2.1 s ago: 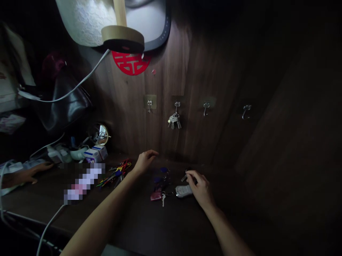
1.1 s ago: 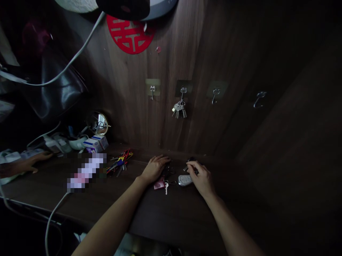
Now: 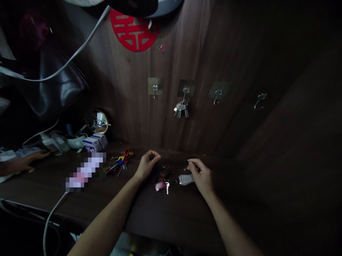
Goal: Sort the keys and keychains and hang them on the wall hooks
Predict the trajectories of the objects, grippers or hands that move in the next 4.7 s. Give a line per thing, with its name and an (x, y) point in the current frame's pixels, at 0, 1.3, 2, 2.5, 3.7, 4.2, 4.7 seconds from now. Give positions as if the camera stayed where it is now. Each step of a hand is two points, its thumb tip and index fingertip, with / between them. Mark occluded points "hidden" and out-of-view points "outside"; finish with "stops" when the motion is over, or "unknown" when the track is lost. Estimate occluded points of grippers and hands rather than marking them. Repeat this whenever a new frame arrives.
blue key fob on a small ring: hidden (174, 164) (216, 127) (215, 113) (211, 114) stops
left hand: (160, 156)/(158, 158) (170, 164)/(170, 157) (161, 158)/(161, 157) (161, 159)/(162, 158) (159, 157)/(161, 157) (163, 171)/(163, 166) (164, 160)/(164, 162)
right hand: (191, 163)/(188, 162) (179, 157)/(179, 160) (218, 116)/(218, 118) (219, 102)/(217, 104) (174, 163)/(170, 164) (172, 167)/(168, 168) (173, 164)/(169, 162)

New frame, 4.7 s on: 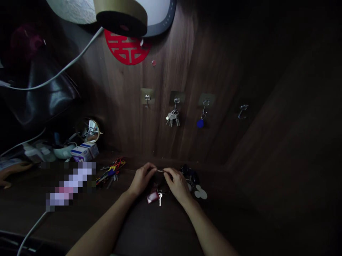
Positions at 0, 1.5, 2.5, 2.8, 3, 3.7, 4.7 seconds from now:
blue key fob with dark key: (159, 174) (166, 175) (165, 175) (166, 174) (165, 172) (188, 162) (202, 126)
left hand: (156, 169)/(156, 171) (162, 172)/(167, 172) (166, 179)/(170, 174) (165, 180)/(171, 171) (164, 178)/(169, 169) (158, 169)/(161, 165) (159, 172)/(162, 173)
right hand: (165, 173)/(161, 171) (174, 162)/(172, 162) (174, 161)/(172, 164) (174, 161)/(171, 160) (173, 162)/(171, 157) (187, 152)/(187, 151) (202, 117)/(205, 120)

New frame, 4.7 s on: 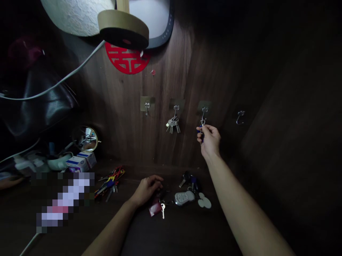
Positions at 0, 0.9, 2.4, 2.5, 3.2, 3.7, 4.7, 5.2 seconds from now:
key ring with keys and pink tag: (157, 208) (157, 208) (157, 208) (158, 206) (170, 186) (167, 184) (163, 183) (165, 182)
left hand: (161, 182)/(163, 182) (161, 183)/(163, 183) (160, 182)/(164, 182) (162, 183)/(165, 183) (168, 187)/(169, 186) (169, 190)/(167, 184) (166, 184)/(162, 188) (165, 182)/(163, 185)
right hand: (202, 124)/(205, 126) (196, 161)/(195, 160) (170, 184)/(167, 187) (170, 183)/(167, 185) (177, 172)/(178, 173) (172, 175)/(173, 176) (169, 181)/(167, 181) (171, 178)/(169, 178)

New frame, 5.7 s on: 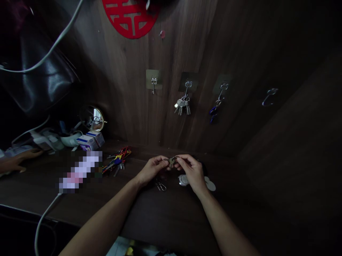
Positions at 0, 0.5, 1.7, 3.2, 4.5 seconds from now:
key ring with keys and pink tag: (172, 164) (178, 163) (199, 157) (212, 122) (209, 125)
carabiner keychain with key and pink tag: (160, 186) (160, 186) (160, 186) (160, 186) (155, 178)
left hand: (170, 162)/(170, 164) (173, 169)/(174, 166) (164, 163)/(167, 164) (164, 162)/(165, 162) (149, 148)/(148, 147)
right hand: (178, 158)/(176, 158) (183, 155)/(181, 155) (208, 146)/(206, 145) (218, 115)/(221, 112) (159, 184)/(158, 176)

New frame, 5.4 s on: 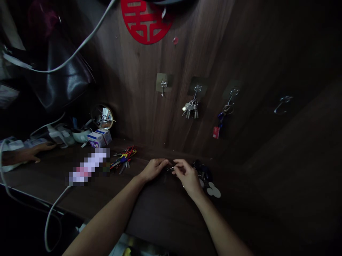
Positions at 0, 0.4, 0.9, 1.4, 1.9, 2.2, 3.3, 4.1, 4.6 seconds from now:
carabiner keychain with key and pink tag: (170, 170) (174, 171) (173, 170) (174, 174) (177, 169) (179, 169) (188, 163) (189, 164) (194, 162)
left hand: (169, 161)/(173, 166) (175, 168)/(176, 174) (173, 162)/(177, 168) (174, 165)/(181, 170) (177, 173)/(182, 165) (177, 177)/(183, 163) (177, 184)/(182, 166) (174, 178)/(184, 171) (176, 172)/(183, 170)
right hand: (175, 166)/(173, 162) (177, 162)/(179, 160) (177, 163)/(173, 158) (181, 159)/(181, 160) (186, 157)/(186, 156) (188, 156)/(188, 156) (196, 155)/(196, 153) (201, 154)/(200, 153) (207, 150)/(207, 150)

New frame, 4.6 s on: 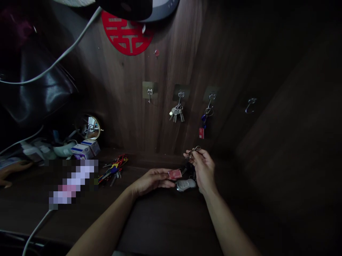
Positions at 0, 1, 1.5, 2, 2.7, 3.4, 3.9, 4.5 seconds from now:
carabiner keychain with key and pink tag: (184, 164) (199, 147) (208, 135) (209, 119) (208, 120) (206, 129) (204, 136) (202, 134)
right hand: (194, 151)/(194, 151) (201, 141)/(203, 139) (208, 128)/(211, 126) (210, 110)/(214, 109) (208, 110)/(214, 111) (209, 123)/(209, 124) (207, 136)/(206, 135) (199, 150)/(199, 148)

